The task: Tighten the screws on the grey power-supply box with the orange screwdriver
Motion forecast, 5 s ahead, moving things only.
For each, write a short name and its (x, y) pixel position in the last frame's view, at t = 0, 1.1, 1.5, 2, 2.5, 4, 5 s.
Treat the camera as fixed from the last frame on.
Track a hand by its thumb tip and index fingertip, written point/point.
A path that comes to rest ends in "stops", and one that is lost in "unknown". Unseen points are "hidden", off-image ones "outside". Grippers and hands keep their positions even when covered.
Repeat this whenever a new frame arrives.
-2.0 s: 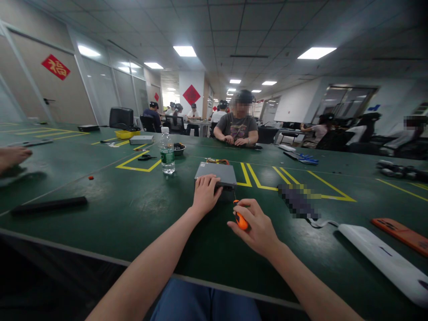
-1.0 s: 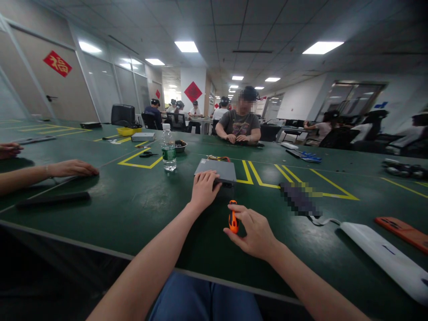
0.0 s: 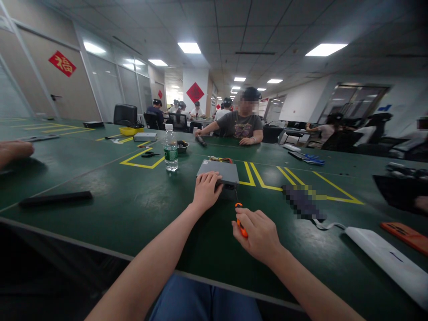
right hand: (235, 222)/(236, 221) (230, 231)/(228, 217) (230, 225)/(234, 220) (234, 226)/(233, 222) (226, 233)/(225, 218) (241, 221)/(234, 214) (233, 218)/(229, 215)

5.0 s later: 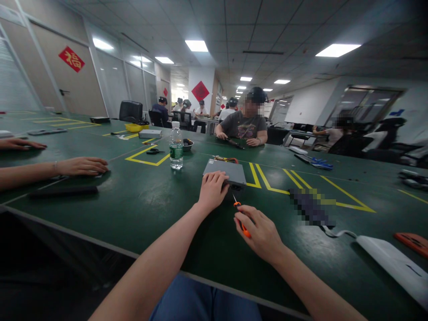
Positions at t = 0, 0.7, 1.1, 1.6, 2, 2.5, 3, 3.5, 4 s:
right hand: (240, 221)/(236, 217) (230, 233)/(227, 216) (235, 228)/(236, 212) (235, 230)/(230, 216) (238, 230)/(230, 214) (232, 233)/(231, 221) (232, 235)/(227, 218) (234, 233)/(224, 220) (234, 235)/(231, 220)

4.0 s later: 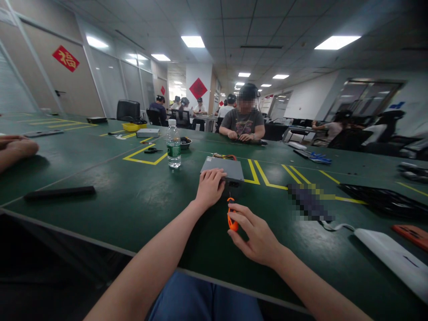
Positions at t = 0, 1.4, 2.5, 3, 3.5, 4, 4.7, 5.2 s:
orange and black screwdriver: (231, 210) (233, 208) (231, 209) (232, 209) (235, 210) (239, 209) (239, 208) (250, 213)
right hand: (232, 232)/(228, 216) (229, 229)/(230, 214) (227, 228)/(229, 216) (230, 225)/(228, 213) (229, 221)/(229, 218) (237, 213)/(236, 211) (236, 213)/(239, 217) (248, 214)/(251, 217)

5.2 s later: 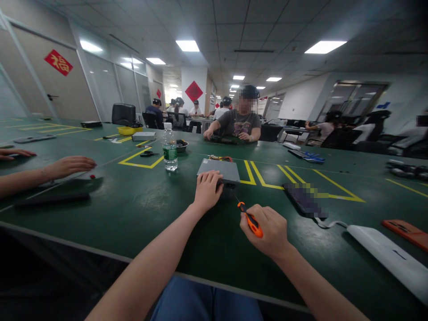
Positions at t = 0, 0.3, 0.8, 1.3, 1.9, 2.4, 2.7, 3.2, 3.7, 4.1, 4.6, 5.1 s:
orange and black screwdriver: (246, 214) (250, 211) (249, 210) (240, 211) stops
right hand: (244, 215)/(247, 218) (248, 212)/(252, 215) (248, 211)/(249, 211) (237, 225)/(234, 214) (237, 226)/(234, 214) (237, 230)/(232, 218) (237, 223)/(237, 216) (230, 230)/(228, 216) (234, 231)/(230, 217) (239, 225)/(239, 221) (239, 225)/(240, 219) (236, 226)/(238, 217)

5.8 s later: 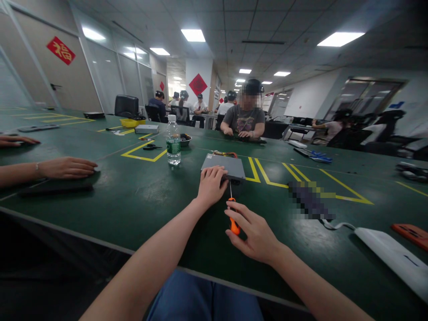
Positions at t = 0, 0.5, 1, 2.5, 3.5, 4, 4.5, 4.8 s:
orange and black screwdriver: (233, 210) (231, 209) (237, 202) (230, 206) stops
right hand: (229, 231)/(225, 214) (228, 230)/(223, 213) (238, 222)/(229, 215) (229, 225)/(225, 215) (229, 228)/(222, 215) (228, 229)/(222, 214) (225, 231)/(221, 214) (227, 226)/(227, 218)

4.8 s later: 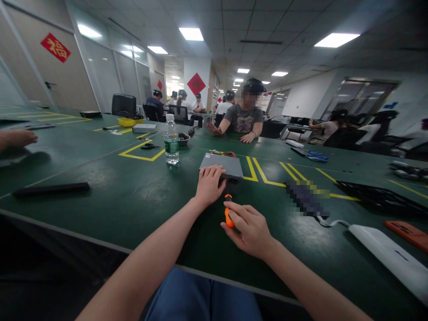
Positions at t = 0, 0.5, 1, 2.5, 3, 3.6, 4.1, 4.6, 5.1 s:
right hand: (225, 224)/(225, 216) (227, 224)/(226, 214) (226, 225)/(225, 213) (225, 224)/(224, 213) (222, 226)/(220, 212) (227, 222)/(226, 209) (227, 223)/(227, 211) (230, 220)/(229, 207) (234, 214)/(230, 210)

